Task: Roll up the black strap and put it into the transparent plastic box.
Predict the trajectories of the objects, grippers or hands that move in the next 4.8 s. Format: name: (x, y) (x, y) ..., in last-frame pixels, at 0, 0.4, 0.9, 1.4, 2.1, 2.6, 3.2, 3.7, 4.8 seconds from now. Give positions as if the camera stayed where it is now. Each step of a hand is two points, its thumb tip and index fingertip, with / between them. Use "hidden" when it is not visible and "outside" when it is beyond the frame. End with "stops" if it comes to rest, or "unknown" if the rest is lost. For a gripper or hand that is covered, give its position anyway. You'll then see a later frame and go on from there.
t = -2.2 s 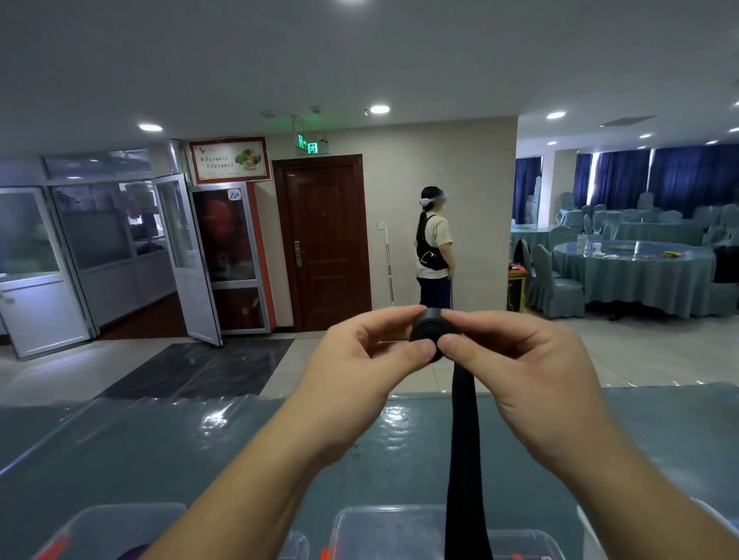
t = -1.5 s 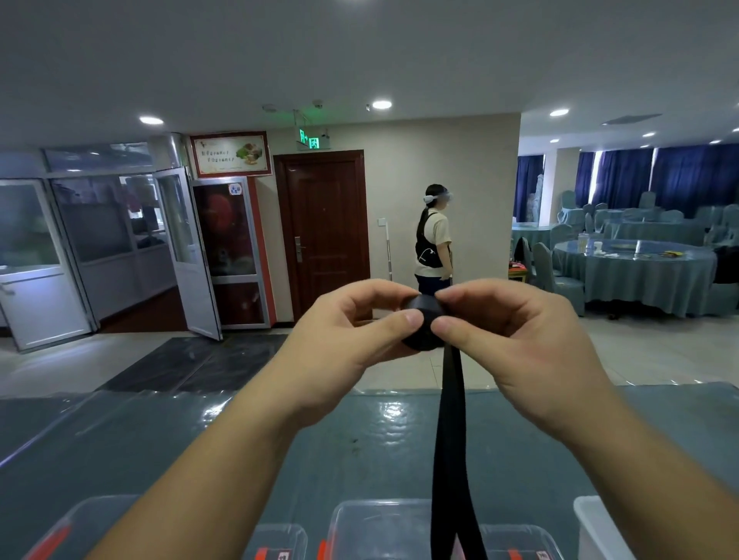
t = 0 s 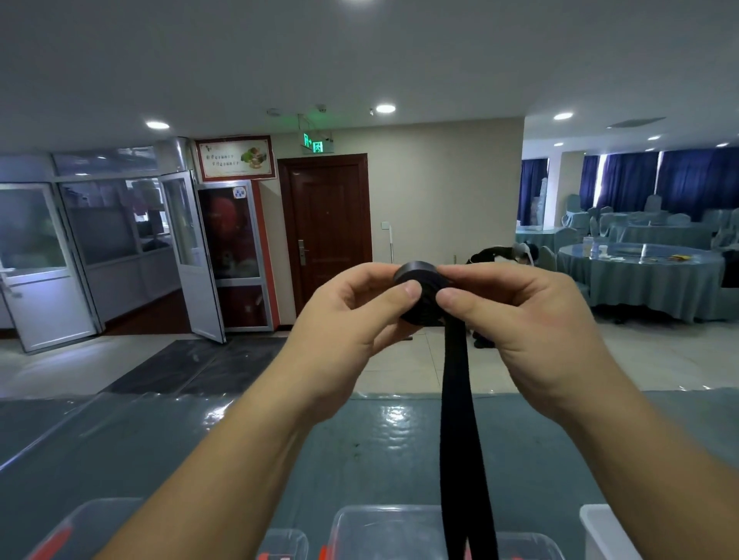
wide black strap: (423, 296) (422, 284) (423, 301) (417, 317) (417, 337) (411, 312) (413, 319) (414, 321) (420, 315)
left hand: (410, 294)/(417, 280) (407, 292)/(412, 270) (412, 303)/(415, 279) (403, 321)/(412, 297) (412, 343)/(421, 317) (402, 321)/(406, 298) (410, 322)/(412, 290) (407, 317)/(410, 291) (406, 322)/(407, 285)
right hand: (445, 299)/(439, 270) (445, 287)/(441, 255) (443, 307)/(432, 267) (437, 319)/(432, 284) (436, 342)/(424, 308) (434, 322)/(428, 281) (438, 315)/(427, 278) (437, 317)/(431, 282) (448, 308)/(441, 266)

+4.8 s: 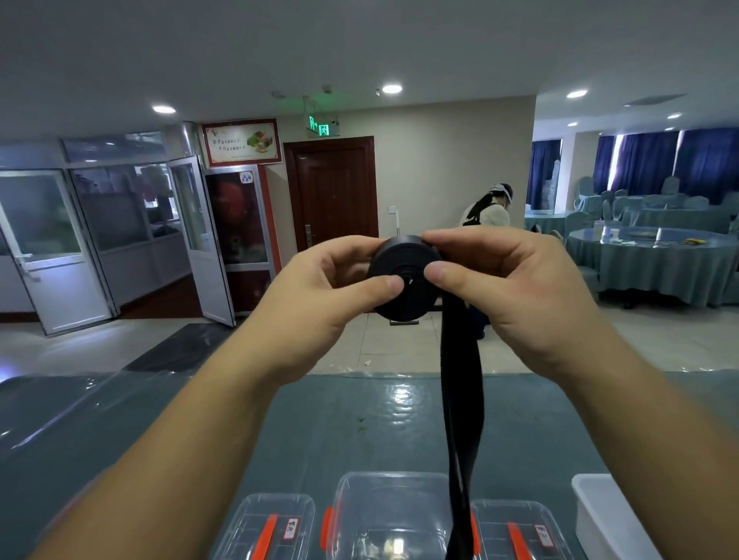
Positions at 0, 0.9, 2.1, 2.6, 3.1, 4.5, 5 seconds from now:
wide black strap: (408, 279) (409, 286) (397, 272) (410, 281) (408, 299) (402, 320) (403, 333)
left hand: (394, 285)/(397, 253) (404, 288)/(401, 264) (393, 272)/(391, 239) (397, 286)/(393, 259) (407, 302)/(402, 270) (406, 325)/(395, 289) (405, 348)/(406, 305)
right hand: (432, 272)/(427, 234) (450, 290)/(438, 254) (432, 262)/(437, 236) (429, 272)/(423, 241) (438, 282)/(431, 261) (449, 327)/(429, 281) (441, 339)/(425, 288)

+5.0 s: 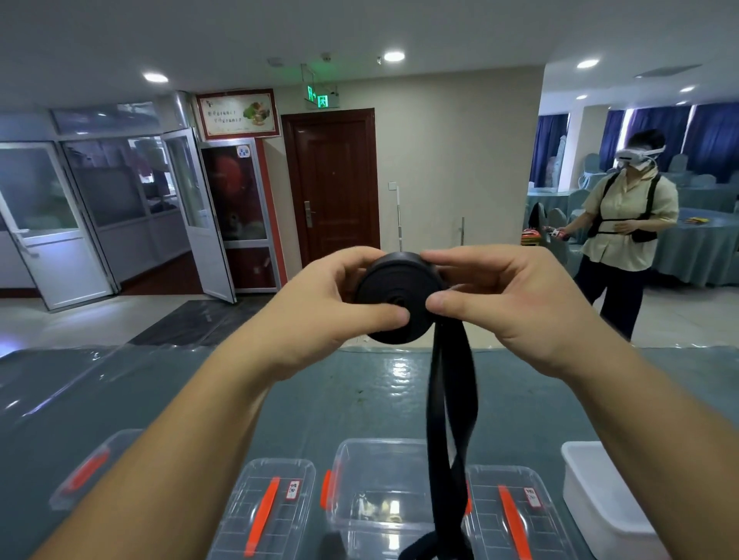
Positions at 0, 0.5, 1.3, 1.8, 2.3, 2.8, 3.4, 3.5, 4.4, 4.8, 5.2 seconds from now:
wide black strap: (401, 299) (407, 293) (409, 297) (407, 294) (403, 293) (413, 308) (429, 321) (432, 322) (464, 413) (465, 457) (492, 488)
thin black strap: hidden hidden (424, 445) (428, 448) (419, 465) (431, 494) (440, 531) (439, 537) (391, 475) (402, 415) (374, 422)
left hand: (403, 314)/(405, 272) (400, 296)/(401, 268) (408, 290)/(407, 269) (405, 292)/(407, 259) (400, 293)/(399, 263) (417, 298)/(412, 276) (430, 467)/(463, 432) (451, 478)/(473, 448) (391, 387)/(411, 375) (357, 318)/(373, 300) (316, 291)/(324, 277)
right hand: (438, 304)/(424, 254) (446, 289)/(431, 250) (448, 284)/(433, 252) (433, 285)/(424, 244) (441, 281)/(430, 246) (443, 293)/(424, 253) (460, 302)/(444, 268) (463, 304)/(447, 272) (486, 396)/(468, 374) (479, 438)/(463, 421) (494, 473)/(474, 455)

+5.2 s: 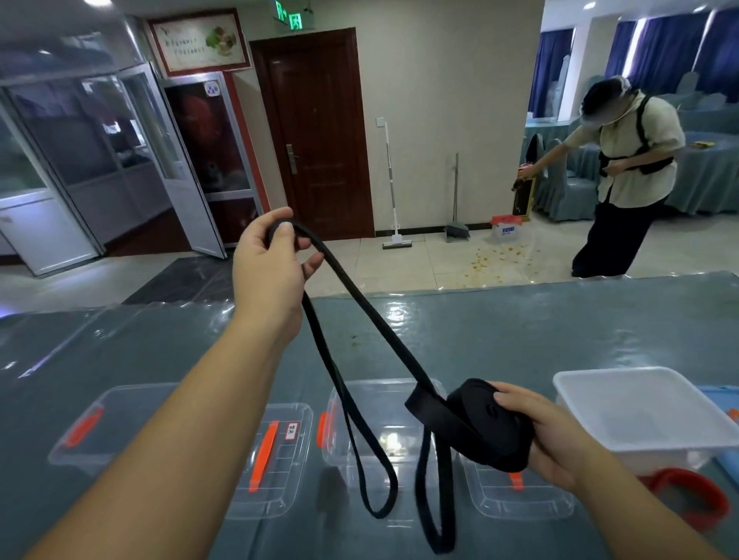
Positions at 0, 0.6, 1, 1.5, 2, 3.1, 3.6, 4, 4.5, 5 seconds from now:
wide black strap: (485, 423) (513, 473) (508, 473) (479, 389) (448, 355) (402, 286) (334, 211) (333, 230) (365, 251) (386, 283)
thin black strap: (335, 369) (303, 355) (311, 359) (353, 450) (422, 488) stops
left hand: (282, 227)/(291, 210) (226, 239)/(235, 223) (232, 230)/(248, 217) (350, 329)/(368, 320) (410, 413)/(412, 389) (403, 271)/(407, 222) (325, 182)/(320, 151) (325, 199)/(325, 167) (366, 230)/(372, 192) (388, 262)/(393, 236)
right hand: (487, 409)/(467, 392) (520, 450)/(495, 451) (517, 456)/(507, 456) (495, 377)/(492, 364) (466, 340)/(464, 318) (440, 257)/(424, 231) (439, 326)/(423, 321) (469, 292)/(476, 289) (440, 236)/(437, 204) (416, 251)/(404, 226)

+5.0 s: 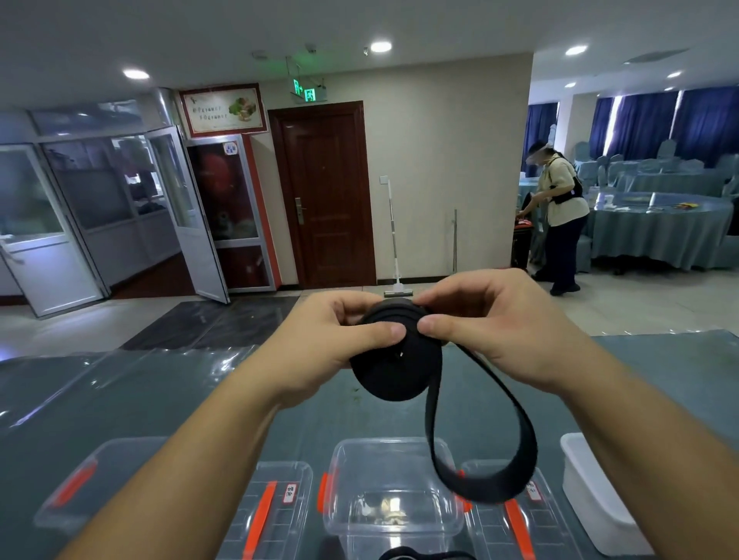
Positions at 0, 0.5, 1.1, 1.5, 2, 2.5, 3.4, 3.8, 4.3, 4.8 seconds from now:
wide black strap: (397, 351) (404, 321) (406, 334) (408, 331) (417, 323) (426, 349) (461, 380) (439, 415) (389, 460) (387, 483)
left hand: (400, 332)/(403, 307) (398, 317)/(399, 293) (406, 329)/(409, 304) (404, 328)/(409, 307) (418, 332)/(410, 315) (420, 351)/(423, 337) (462, 384)/(452, 371) (432, 413)/(430, 408) (376, 442)/(380, 448) (376, 469)/(380, 475)
right hand: (425, 324)/(413, 301) (441, 307)/(431, 277) (450, 321)/(435, 292) (458, 322)/(444, 295) (466, 324)/(458, 300) (471, 347)/(459, 319) (512, 382)/(496, 366) (476, 422)/(467, 403) (409, 463)/(404, 442) (397, 482)/(396, 469)

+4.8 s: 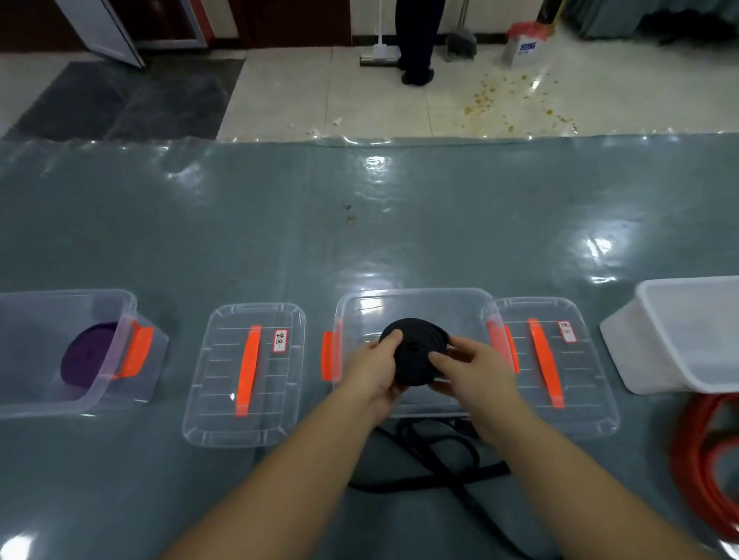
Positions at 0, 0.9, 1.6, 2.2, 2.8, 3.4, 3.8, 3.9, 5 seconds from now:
thin black strap: (436, 464) (436, 464) (436, 464) (448, 462) (454, 481) outside outside outside hidden
left hand: (400, 335)/(403, 339) (401, 352)/(385, 353) (409, 362)/(406, 357) (406, 499)/(415, 486) (355, 531)/(356, 522) (363, 489)/(371, 453) (623, 509)/(691, 456) unknown
right hand: (433, 356)/(430, 339) (430, 355)/(421, 341) (434, 341)/(427, 333) (480, 514)/(476, 499) (522, 541)/(512, 539) outside/(604, 556) unknown

